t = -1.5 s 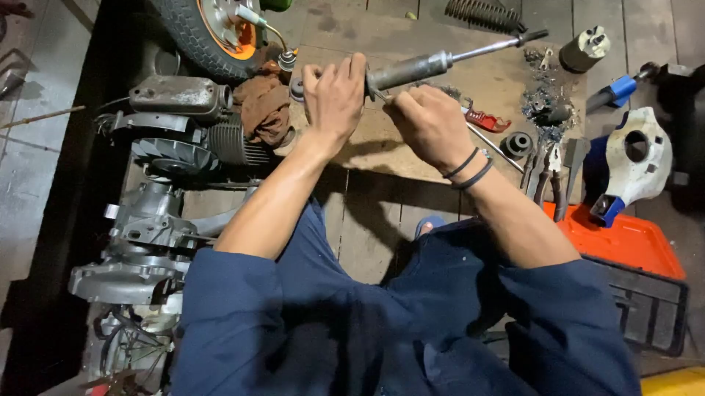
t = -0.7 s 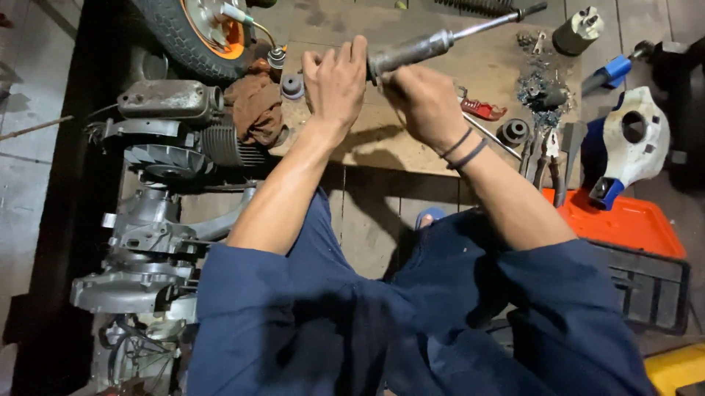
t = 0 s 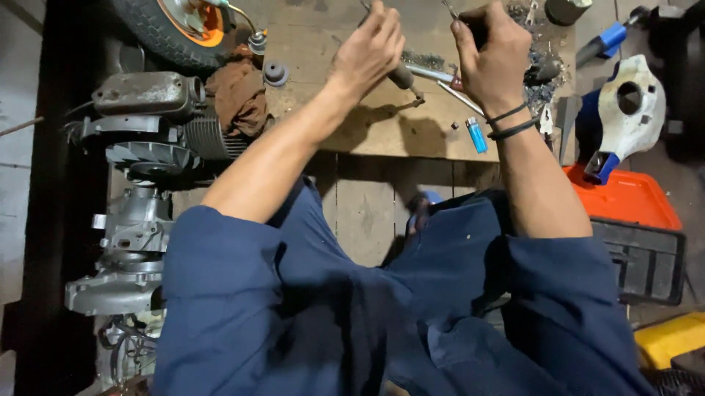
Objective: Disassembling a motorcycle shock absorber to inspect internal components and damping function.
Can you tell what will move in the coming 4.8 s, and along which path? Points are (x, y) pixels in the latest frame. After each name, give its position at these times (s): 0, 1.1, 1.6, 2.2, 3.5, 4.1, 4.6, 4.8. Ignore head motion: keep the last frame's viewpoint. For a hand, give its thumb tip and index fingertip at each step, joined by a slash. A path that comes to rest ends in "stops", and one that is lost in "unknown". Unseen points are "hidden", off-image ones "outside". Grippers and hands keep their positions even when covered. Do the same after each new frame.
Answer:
grey shock absorber with piston rod: (390, 63) outside (364, 23) (384, 30) (389, 25) (387, 20) (387, 12) (388, 18)
small wire brush: (460, 17) outside (395, 62) (394, 69) (409, 62) (414, 62) (413, 54) (397, 67)
left hand: (368, 35)/(373, 29) (368, 46)/(356, 31) (372, 73)/(351, 58) (372, 77)/(352, 65) (381, 92)/(368, 78) (384, 86)/(367, 82) (379, 90)/(372, 78) (381, 90)/(373, 78)
right hand: (455, 19)/(465, 21) outside (388, 65)/(390, 55) (388, 80)/(390, 67) (395, 77)/(398, 70) (402, 75)/(403, 67) (406, 64)/(410, 56) (391, 80)/(394, 74)

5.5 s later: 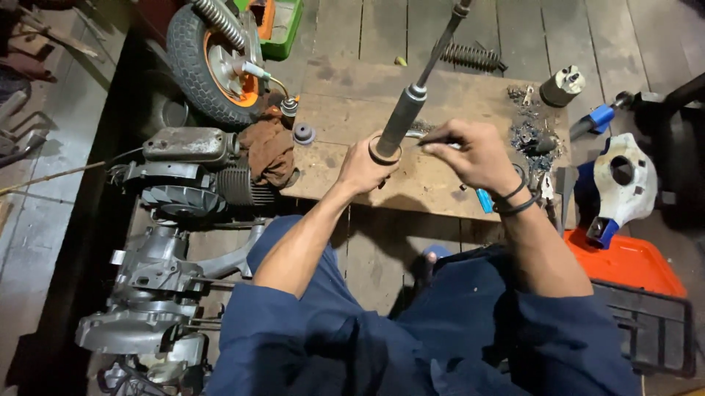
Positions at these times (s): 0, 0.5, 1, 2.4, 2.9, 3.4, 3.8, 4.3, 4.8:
grey shock absorber with piston rod: (408, 108) (404, 102) (394, 95) (398, 97) (398, 96) (401, 103) (409, 109) (409, 115) (412, 124)
small wire brush: (434, 141) (422, 145) (419, 133) (429, 135) (406, 136) (430, 112) (422, 125) (423, 126) (409, 152)
left hand: (403, 161)/(394, 145) (397, 160)/(388, 146) (396, 151)/(384, 144) (401, 157)/(387, 148) (400, 162)/(396, 164) (399, 167)/(397, 172) (402, 174)/(398, 177) (401, 178)/(395, 183) (403, 180)/(398, 186)
right hand: (427, 148)/(427, 141) (415, 153)/(421, 150) (423, 140)/(432, 141) (418, 143)/(430, 145) (403, 143)/(413, 139) (433, 117)/(436, 113) (426, 126)/(428, 122) (419, 131)/(424, 127) (405, 157)/(417, 156)

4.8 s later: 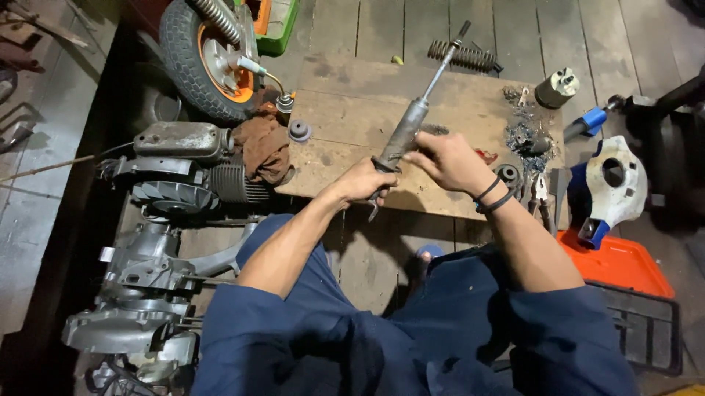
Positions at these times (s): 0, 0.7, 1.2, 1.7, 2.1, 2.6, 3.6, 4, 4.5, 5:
small wire brush: (407, 151) (421, 125) (424, 128) (415, 133) (426, 116) (430, 118) (411, 141) (432, 117) (429, 124) (428, 125)
left hand: (400, 179)/(395, 185) (399, 180)/(394, 185) (400, 178)/(393, 185) (394, 177)/(387, 184) (397, 177)/(391, 184) (397, 179)/(391, 186) (401, 180)/(388, 187) (405, 178)/(388, 178) (401, 174)/(383, 180) (397, 176)/(381, 180)
right hand: (402, 155)/(414, 154) (420, 131)/(427, 129) (417, 133)/(429, 132) (407, 149)/(414, 146) (427, 119)/(430, 119) (426, 122)/(432, 122) (404, 150)/(408, 145) (436, 123)/(435, 115) (424, 127)/(429, 118) (420, 127)/(427, 121)

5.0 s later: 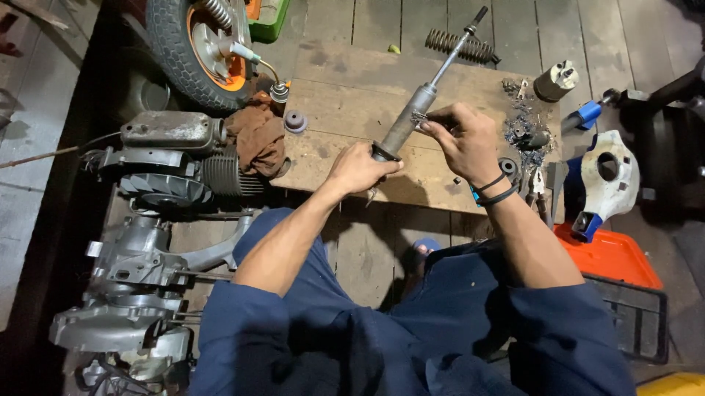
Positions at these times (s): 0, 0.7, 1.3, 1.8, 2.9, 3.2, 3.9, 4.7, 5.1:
small wire brush: (432, 119) (428, 127) (425, 127) (401, 157) (428, 125) (425, 125) (418, 124) (434, 111) (414, 125)
left hand: (399, 171)/(381, 175) (397, 171)/(380, 177) (398, 173)/(383, 182) (402, 176)/(383, 184) (397, 172)/(379, 175) (395, 170)/(379, 166) (392, 160)/(380, 155) (389, 162)/(374, 157) (387, 163)/(372, 159)
right hand: (423, 122)/(431, 115) (415, 136)/(421, 133) (414, 132)/(421, 133) (399, 157)/(411, 156) (416, 131)/(425, 132) (403, 130)/(414, 131) (412, 128)/(417, 122) (434, 112)/(436, 110) (409, 133)/(417, 132)

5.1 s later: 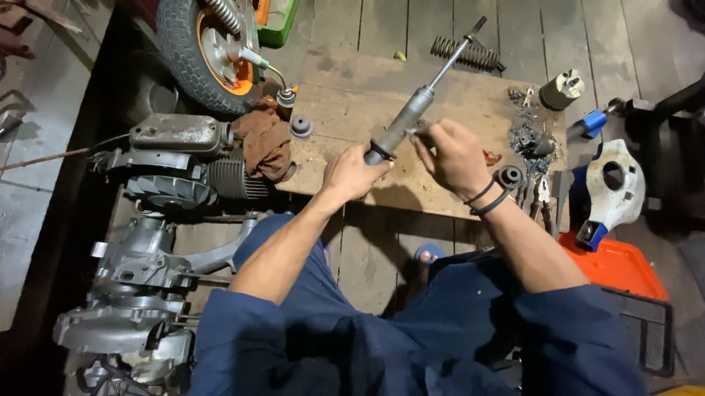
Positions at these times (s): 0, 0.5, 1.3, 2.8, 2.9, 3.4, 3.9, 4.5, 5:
grey shock absorber with piston rod: (413, 108) (416, 110) (416, 115) (429, 122) (430, 120) (431, 119) (437, 115) (452, 124) (450, 129)
small wire brush: (419, 131) (427, 128) (429, 134) (405, 149) (404, 147) (444, 124) (513, 100) (541, 81) (539, 83)
left hand: (392, 167)/(376, 163) (391, 170)/(375, 165) (394, 171)/(378, 162) (398, 174)/(385, 160) (397, 174)/(384, 160) (398, 174)/(384, 159) (404, 167)/(394, 148) stops
right hand: (414, 139)/(422, 138) (415, 132)/(423, 132) (425, 138)/(427, 139) (409, 150)/(412, 146) (407, 146)/(412, 145) (441, 123)/(452, 128) (521, 99)/(509, 95) (556, 80)/(541, 69) (553, 89)/(545, 72)

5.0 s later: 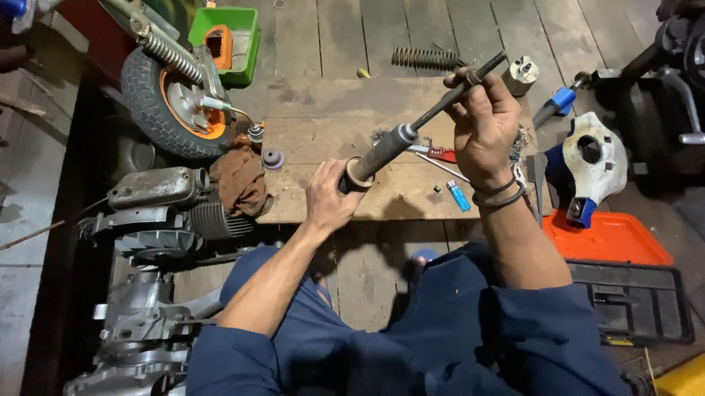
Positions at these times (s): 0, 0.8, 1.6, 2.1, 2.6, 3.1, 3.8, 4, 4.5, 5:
grey shock absorber with piston rod: (397, 141) (361, 132) (339, 140) (332, 147) (345, 158) (352, 155) (350, 146) (322, 116) (304, 112) (325, 115)
small wire brush: (463, 85) (453, 89) (450, 115) (444, 118) (435, 121) (443, 114) (445, 112) (430, 139) hidden hidden
left hand: (365, 181)/(355, 166) (315, 157)/(306, 147) (291, 137)/(278, 142) (290, 141)/(279, 141) (324, 166)/(317, 155) (330, 175)/(321, 160) (316, 167)/(306, 158) (334, 166)/(313, 159) (330, 170)/(316, 169) (339, 176)/(323, 166)
right hand: (476, 88)/(466, 74) (454, 94)/(446, 75) (432, 120)/(428, 101) (421, 130)/(429, 124) (413, 145)/(421, 131) (423, 125)/(425, 119) (436, 108)/(429, 107) (428, 147)/(423, 144) (439, 174)/(443, 170) (443, 171)/(445, 178)

